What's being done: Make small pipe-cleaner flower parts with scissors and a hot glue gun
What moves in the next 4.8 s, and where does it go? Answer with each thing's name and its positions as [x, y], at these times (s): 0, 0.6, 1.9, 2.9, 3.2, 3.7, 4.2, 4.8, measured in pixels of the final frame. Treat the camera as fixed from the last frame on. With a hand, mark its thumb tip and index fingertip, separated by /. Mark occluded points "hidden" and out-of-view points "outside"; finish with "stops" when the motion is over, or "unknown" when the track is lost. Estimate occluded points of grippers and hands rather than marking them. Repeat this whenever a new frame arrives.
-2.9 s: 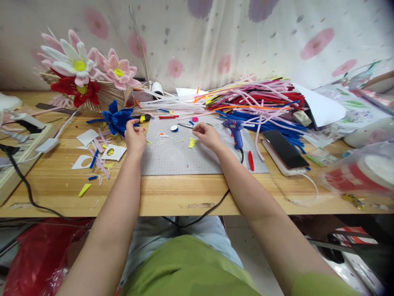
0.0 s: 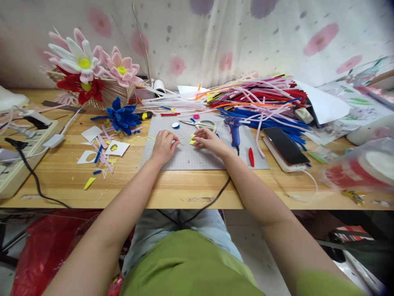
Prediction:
blue hot glue gun: [233, 126] [233, 126] [233, 126] [233, 126] [233, 126] [233, 126] [233, 124] [213, 127]
thin pale flower stem: [161, 140] [167, 141] stops
left hand: [179, 141]/[177, 143] [184, 144]/[183, 143] [186, 144]/[186, 144] [172, 142]/[172, 143] [171, 142]/[171, 142] [172, 143]/[173, 143] stops
right hand: [194, 138]/[196, 134] [189, 143]/[188, 132] [188, 144]/[187, 135] [185, 144]/[185, 143] [184, 143]/[185, 143] [205, 138]/[207, 140] [226, 132]/[232, 130] [206, 132]/[208, 139]

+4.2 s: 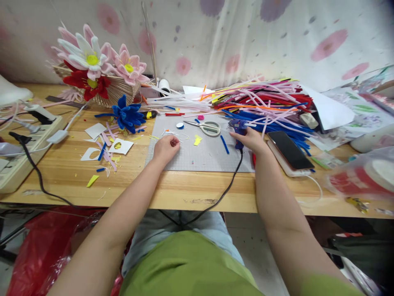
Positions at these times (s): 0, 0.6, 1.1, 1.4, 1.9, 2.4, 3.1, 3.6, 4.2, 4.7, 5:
blue hot glue gun: [238, 127] [219, 129] [204, 139] [204, 139] [203, 139] [204, 138] [242, 121] [239, 126] stops
right hand: [231, 134]/[237, 132] [213, 133]/[213, 140] [198, 146]/[199, 146] [197, 146]/[197, 144] [197, 146]/[197, 144] [198, 145]/[198, 144] [234, 123]/[233, 130] [234, 134]/[246, 132] [202, 139]/[206, 133] [203, 138]/[204, 131] [202, 137]/[203, 129]

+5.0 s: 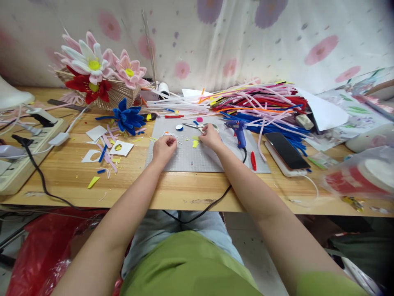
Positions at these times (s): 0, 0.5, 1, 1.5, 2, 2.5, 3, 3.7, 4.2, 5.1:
small yellow felt piece: [198, 139] [188, 140] [184, 141] [184, 141] [183, 141] [183, 138] [184, 145] [185, 144] [182, 139] [185, 141]
right hand: [201, 138]/[202, 131] [192, 140]/[196, 134] [188, 140]/[193, 136] [186, 140]/[192, 137] [185, 140]/[191, 136] [186, 138]/[193, 135] [187, 145]/[190, 140] [188, 143]/[191, 139] [180, 142]/[189, 135] [181, 145]/[186, 135]

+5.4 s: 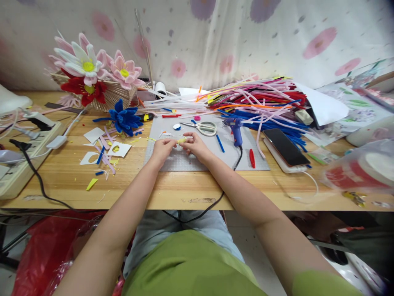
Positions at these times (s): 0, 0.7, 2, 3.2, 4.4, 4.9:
small yellow felt piece: [181, 141] [181, 140] [181, 141] [184, 140] [181, 140] [183, 129]
left hand: [177, 141]/[177, 146] [177, 141]/[177, 145] [179, 142]/[180, 143] [182, 143]/[182, 143] [180, 141]/[178, 141] [184, 128]/[182, 132]
right hand: [179, 144]/[184, 136] [179, 143]/[185, 136] [181, 142]/[185, 137] [180, 141]/[188, 136] [181, 140]/[187, 135] [185, 127]/[191, 125]

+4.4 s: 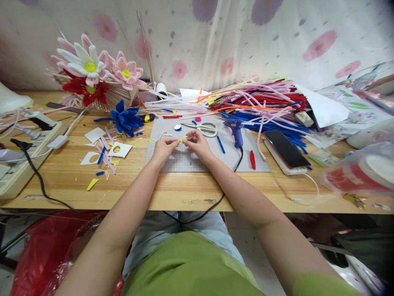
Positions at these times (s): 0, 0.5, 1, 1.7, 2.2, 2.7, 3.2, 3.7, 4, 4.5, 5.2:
small yellow felt piece: [182, 141] [184, 130] stops
left hand: [180, 142]/[179, 142] [185, 129]/[182, 133] [186, 133]/[181, 135] [185, 131]/[182, 135] [187, 132]/[185, 133] [184, 133]/[184, 134] [186, 132]/[180, 136] [182, 134]/[177, 137] [185, 132]/[181, 135] stops
right hand: [182, 141]/[188, 135] [186, 128]/[192, 126] [186, 130]/[192, 127] [185, 132]/[191, 128] [185, 131]/[191, 127] [186, 131]/[192, 127] [185, 132]/[191, 127] [181, 138]/[187, 128] [183, 136]/[189, 128] [184, 133]/[190, 127] [185, 132]/[191, 128]

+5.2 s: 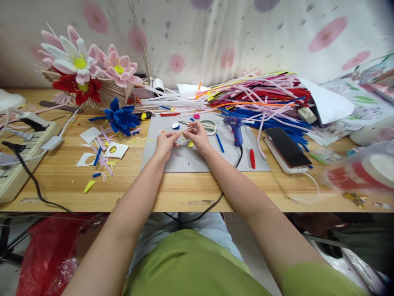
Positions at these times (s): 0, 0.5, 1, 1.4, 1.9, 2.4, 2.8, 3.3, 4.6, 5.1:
blue hot glue gun: [235, 125] [235, 125] [235, 125] [235, 125] [235, 125] [235, 125] [235, 125] [235, 125] [235, 125] [214, 128]
right hand: [182, 132]/[189, 127] [180, 137]/[185, 127] [180, 137]/[186, 128] [179, 137]/[186, 128] [179, 139]/[185, 129] [179, 139]/[184, 128] [179, 138]/[185, 129] [180, 136]/[188, 128] [229, 131]/[235, 130] [209, 133]/[210, 139]

